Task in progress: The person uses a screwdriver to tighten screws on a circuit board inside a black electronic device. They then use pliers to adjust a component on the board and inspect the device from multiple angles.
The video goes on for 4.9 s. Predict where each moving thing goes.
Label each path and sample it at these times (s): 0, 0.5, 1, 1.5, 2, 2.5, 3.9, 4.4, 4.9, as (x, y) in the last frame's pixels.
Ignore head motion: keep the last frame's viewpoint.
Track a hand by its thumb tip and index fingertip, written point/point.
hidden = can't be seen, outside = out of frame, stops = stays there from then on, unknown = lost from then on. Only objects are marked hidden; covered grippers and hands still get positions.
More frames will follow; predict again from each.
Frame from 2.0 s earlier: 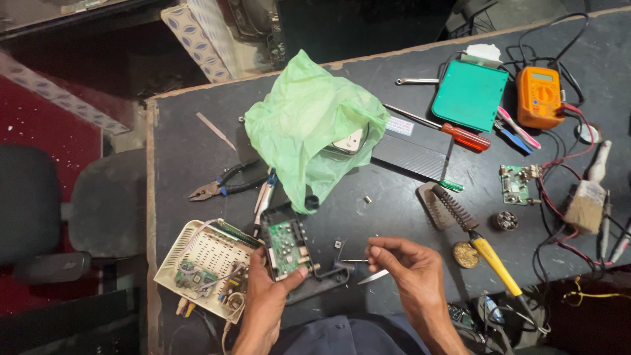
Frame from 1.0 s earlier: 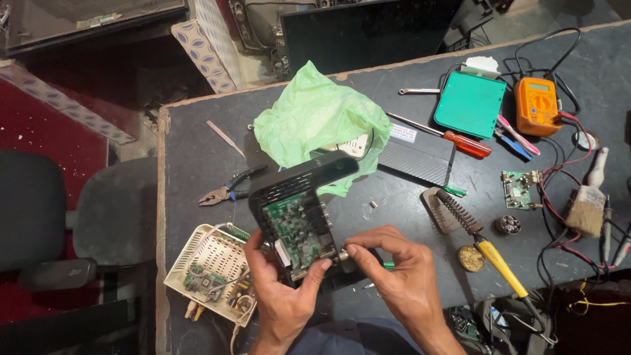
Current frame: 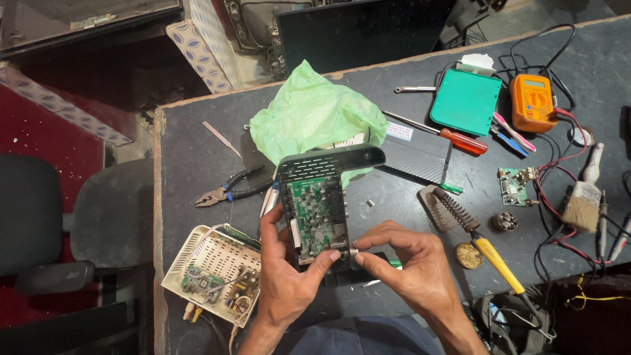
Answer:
black device casing with green circuit board: (317, 215) (322, 211) (327, 210) (330, 209) (329, 210) (326, 207) (333, 204) stops
left hand: (335, 252)/(289, 204) (337, 248)/(296, 198) (344, 248)/(304, 197) (346, 247)/(306, 197) (348, 247)/(308, 196) (346, 245)/(308, 195) (350, 242)/(315, 191) stops
right hand: (360, 262)/(357, 248) (362, 257)/(362, 246) (370, 258)/(367, 243) (369, 257)/(367, 244) (379, 241)/(370, 234) (381, 267)/(383, 225) (354, 279)/(373, 236) (352, 289)/(370, 236) (348, 285)/(369, 235)

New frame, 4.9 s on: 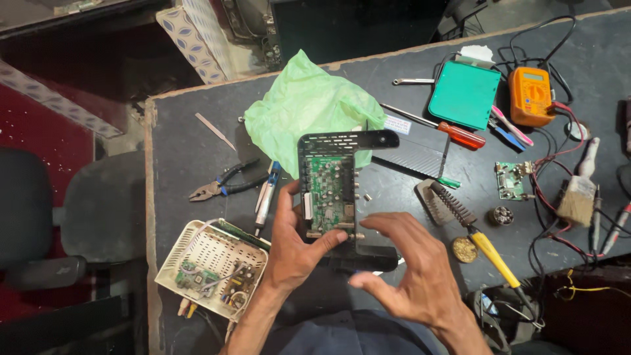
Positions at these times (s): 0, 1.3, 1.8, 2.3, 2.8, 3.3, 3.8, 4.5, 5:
black device casing with green circuit board: (329, 195) (342, 195) (343, 193) (337, 173) (336, 172) (323, 174) (311, 182) (279, 195) (266, 219)
left hand: (348, 234)/(312, 182) (355, 234)/(319, 181) (353, 231)/(318, 177) (351, 208)/(315, 156) (348, 208)/(313, 156) (336, 209)/(298, 161) (322, 215)/(286, 170) (293, 232)/(252, 184) (283, 250)/(237, 208)
right hand: (348, 282)/(369, 230) (374, 238)/(376, 233) (374, 242)/(377, 230) (370, 218)/(371, 208) (369, 215)/(371, 206) (353, 213)/(354, 206) (338, 220)/(338, 213) (307, 236)/(308, 226) (297, 253)/(299, 241)

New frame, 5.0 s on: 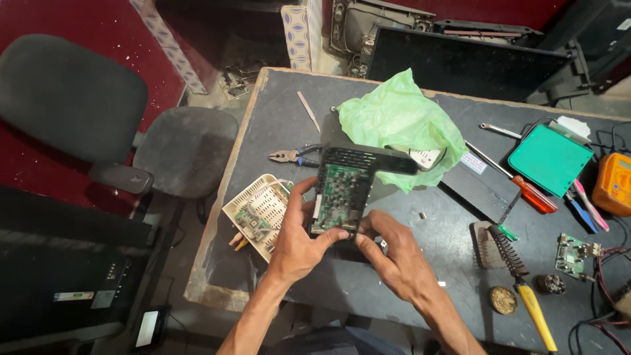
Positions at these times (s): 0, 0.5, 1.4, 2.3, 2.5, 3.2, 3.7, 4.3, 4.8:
black device casing with green circuit board: (342, 198) (333, 205) (338, 203) (358, 201) (348, 196) (356, 187) (356, 194) stops
left hand: (347, 232)/(320, 179) (339, 244)/(312, 182) (340, 243)/(319, 182) (359, 236)/(345, 183) (360, 238)/(347, 190) (364, 220)/(343, 171) (329, 178)/(357, 143) (319, 175)/(359, 144) (315, 165)/(364, 149)
right hand: (358, 240)/(363, 230) (355, 249)/(360, 244) (360, 255)/(364, 245) (373, 254)/(373, 244) (371, 253)/(373, 241) (374, 227)/(378, 206) (381, 232)/(381, 213) (378, 233)/(382, 207) (376, 234)/(382, 210)

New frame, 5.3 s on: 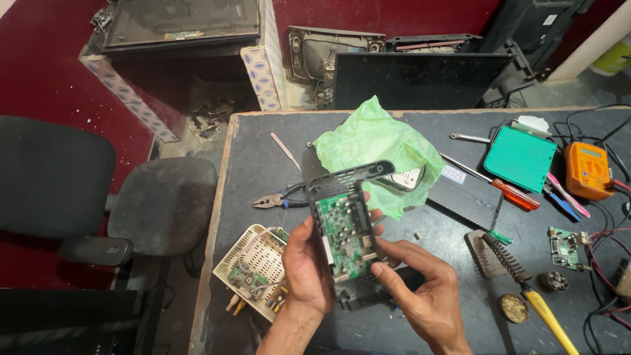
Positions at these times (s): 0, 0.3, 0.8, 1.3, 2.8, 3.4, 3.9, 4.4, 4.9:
black device casing with green circuit board: (345, 236) (345, 220) (329, 233) (253, 237) (315, 202) (324, 200) (326, 199) (335, 201) (337, 202)
pliers with black and blue handles: (283, 199) (283, 199) (283, 199) (283, 199) (395, 231) (397, 245) (400, 243) (408, 248) (412, 250)
left hand: (306, 218)/(352, 194) (364, 252)/(349, 206) (351, 274)/(328, 221) (282, 266)/(239, 221) (331, 242)/(308, 177) (340, 243)/(318, 172) (342, 242)/(323, 173) (350, 245)/(326, 171) (355, 246)/(335, 177)
right hand: (374, 268)/(377, 243) (377, 272)/(383, 240) (366, 279)/(367, 269) (303, 243)/(303, 242) (456, 257)/(416, 224) (442, 267)/(419, 235) (446, 268)/(425, 236) (462, 277)/(426, 245) (456, 280)/(438, 245)

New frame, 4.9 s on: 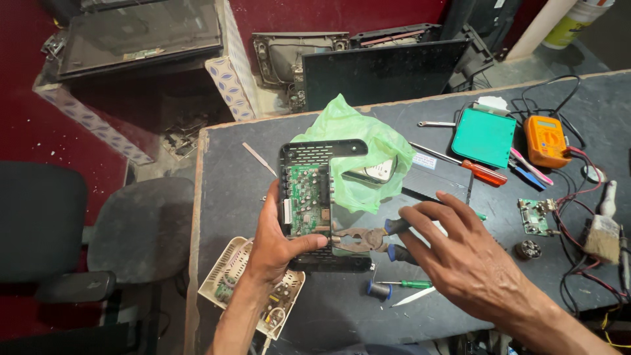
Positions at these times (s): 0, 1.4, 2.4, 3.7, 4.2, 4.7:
black device casing with green circuit board: (307, 202) (318, 213) (365, 200) (357, 205) stops
pliers with black and blue handles: (383, 240) (406, 261) (445, 245) (438, 249) (436, 252) (431, 254)
left hand: (327, 243)/(303, 177) (329, 227)/(322, 178) (379, 240)/(365, 181) (372, 245)/(354, 184) stops
right hand: (428, 262)/(407, 231) (420, 278)/(412, 267) (475, 274)/(464, 245) (467, 284)/(453, 247) (476, 284)/(451, 255) (478, 292)/(450, 269)

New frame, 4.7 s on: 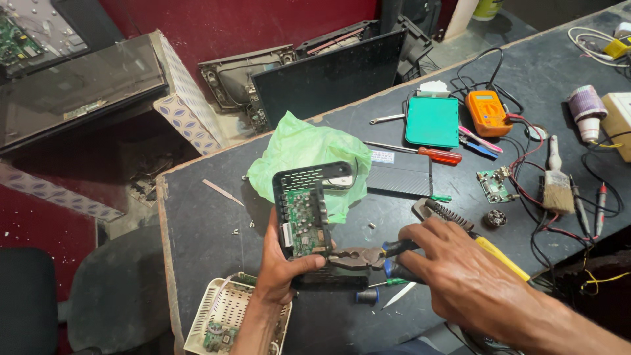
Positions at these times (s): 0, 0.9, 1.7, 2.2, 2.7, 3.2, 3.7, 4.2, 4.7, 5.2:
black device casing with green circuit board: (304, 225) (305, 231) (303, 232) (306, 234) (301, 228) (301, 229) (300, 235) (224, 266) (229, 284) (261, 261)
pliers with black and blue handles: (381, 257) (388, 262) (374, 266) (372, 268) (372, 264) (372, 265) (374, 268) (345, 243) (329, 222) (332, 224)
left hand: (326, 262)/(303, 201) (312, 269)/(309, 218) (307, 272)/(309, 226) (314, 272)/(310, 214) (318, 271)/(295, 205) (323, 271)/(296, 206) (321, 276)/(294, 212) (248, 283)/(216, 257) (246, 296)/(217, 276) (269, 276)/(246, 253)
right hand: (437, 281)/(408, 263) (436, 288)/(419, 257) (420, 290)/(411, 260) (419, 290)/(410, 262) (425, 290)/(408, 255) (422, 289)/(411, 257) (434, 289)/(398, 264) (376, 262)/(364, 250) (337, 231)/(334, 220) (386, 194)/(377, 144)

